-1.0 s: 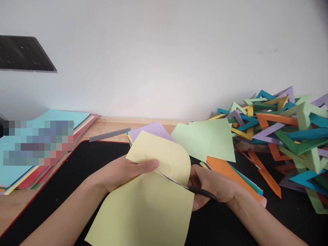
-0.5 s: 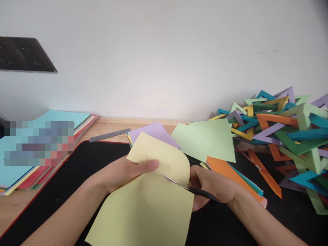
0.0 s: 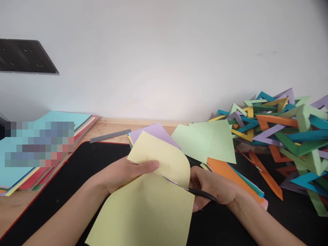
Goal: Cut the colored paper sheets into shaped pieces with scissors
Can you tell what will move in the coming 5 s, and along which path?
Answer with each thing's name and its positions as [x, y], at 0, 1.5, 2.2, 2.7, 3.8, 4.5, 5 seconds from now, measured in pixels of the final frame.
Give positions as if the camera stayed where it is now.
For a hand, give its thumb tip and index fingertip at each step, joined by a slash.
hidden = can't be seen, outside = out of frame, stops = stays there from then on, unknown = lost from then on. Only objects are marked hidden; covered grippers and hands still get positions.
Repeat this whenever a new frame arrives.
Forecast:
black-handled scissors: [193, 191] [193, 190] [193, 190] [193, 190] [193, 190] [208, 160] [208, 150]
yellow paper sheet: [147, 206] [149, 203] [149, 204] [150, 204] [149, 204] [159, 165] [169, 168]
left hand: [163, 163]/[163, 166] [164, 160]/[167, 161] [164, 161]/[169, 160] [163, 161]/[169, 163] [163, 160]/[167, 163] [122, 127]/[143, 138] unknown
right hand: [194, 218]/[179, 205] [191, 214]/[180, 204] [191, 214]/[182, 202] [190, 209]/[185, 204] [188, 211]/[185, 206] [207, 166]/[187, 157] [192, 151]/[191, 146]

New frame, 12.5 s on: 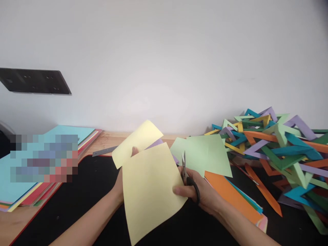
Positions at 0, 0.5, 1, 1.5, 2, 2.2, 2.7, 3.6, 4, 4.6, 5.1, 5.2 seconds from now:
black-handled scissors: [187, 178] [214, 156] [228, 149] [226, 148] [193, 171] [193, 173] [193, 174] [206, 157] stops
yellow paper sheet: hidden [146, 172] [147, 160] [150, 156] [156, 156] [160, 162] [161, 165] [140, 151] [143, 172] [140, 154] stops
yellow paper piece: [152, 189] [201, 182] [200, 162] [204, 162] [212, 164] [212, 164] [212, 164] [212, 164] [196, 169] [200, 169] [178, 194] [174, 189]
right hand: [175, 192]/[173, 179] [199, 155]/[205, 153] [212, 148]/[220, 145] [215, 146]/[221, 142] [179, 178]/[181, 170] [177, 187]/[177, 173] [175, 189]/[174, 175] [202, 157]/[201, 152] [214, 165]/[206, 156] [204, 158]/[205, 154] [195, 163]/[195, 153] [193, 163]/[194, 155]

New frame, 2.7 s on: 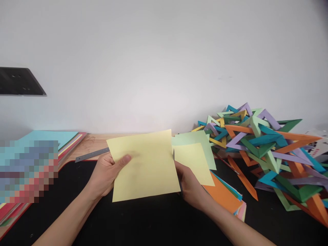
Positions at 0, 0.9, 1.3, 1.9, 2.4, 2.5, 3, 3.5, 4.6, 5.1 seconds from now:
black-handled scissors: [177, 172] [192, 154] [191, 155] [192, 154] [191, 155] [190, 156] [189, 159] [181, 183] [180, 184] [178, 184]
yellow paper sheet: [144, 166] [124, 154] [127, 175] [123, 157] stops
yellow paper piece: [195, 161] [195, 161] [182, 166] [184, 166] [150, 193] [147, 189] [145, 194] [140, 203] stops
left hand: [133, 155]/[135, 153] [120, 148]/[121, 148] [132, 156]/[130, 149] [174, 172]/[175, 172] [148, 159]/[146, 143] [145, 154]/[147, 140] [138, 174]/[147, 172] [136, 186]/[147, 181] [137, 188]/[148, 179] [137, 188]/[149, 178]
right hand: [160, 189]/[159, 175] [188, 154]/[187, 149] [200, 160]/[192, 153] [190, 155]/[191, 151] [179, 161]/[180, 151] [177, 161]/[180, 153] [180, 161]/[176, 157] [178, 202]/[173, 194] [178, 202]/[175, 197] [178, 198]/[173, 195]

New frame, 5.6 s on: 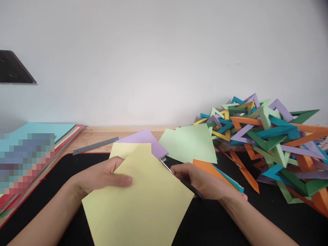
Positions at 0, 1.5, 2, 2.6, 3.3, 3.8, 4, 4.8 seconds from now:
black-handled scissors: [181, 180] [186, 159] [202, 143] [173, 162] [177, 157] [187, 153] [190, 148] [200, 144]
yellow paper sheet: [121, 150] [121, 150] [121, 150] [121, 150] [129, 161] [149, 145] [161, 145] [205, 130]
yellow paper piece: [138, 198] [145, 189] [179, 158] [180, 157] [185, 162] [221, 195] stops
left hand: [135, 183]/[149, 173] [142, 171]/[149, 171] [131, 161]/[129, 141] [129, 157]/[128, 140] [118, 137]/[116, 143] [130, 126]/[129, 130] [135, 137]/[134, 134] [130, 144]/[130, 135]
right hand: [180, 198]/[172, 191] [175, 168]/[177, 163] [207, 149]/[202, 138] [166, 167]/[168, 161] [167, 161]/[170, 155] [175, 150]/[173, 148] [182, 145]/[183, 142] [199, 141]/[196, 133]

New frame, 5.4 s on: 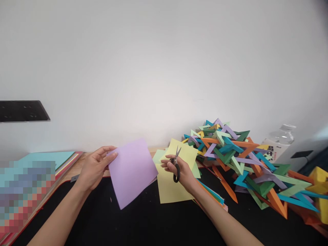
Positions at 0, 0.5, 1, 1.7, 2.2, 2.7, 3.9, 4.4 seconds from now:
black-handled scissors: [176, 165] [178, 167] [179, 172] [187, 165] [182, 169] [176, 171] [172, 189] [174, 195]
creased purple paper sheet: [132, 172] [145, 167] [149, 165] [145, 159] [143, 179] [143, 193] [125, 203] [128, 205]
left hand: [119, 152]/[118, 152] [129, 159]/[126, 159] [137, 159]/[133, 164] [137, 157]/[135, 169] [139, 171]/[142, 167] [139, 172]/[141, 170] [124, 172]/[127, 169] [129, 178]/[131, 179]
right hand: [167, 163]/[165, 159] [164, 169]/[168, 165] [170, 168]/[171, 167] [173, 165]/[176, 154] [167, 172]/[170, 163] [162, 175]/[166, 168] [172, 202]/[166, 199] [175, 214]/[166, 204]

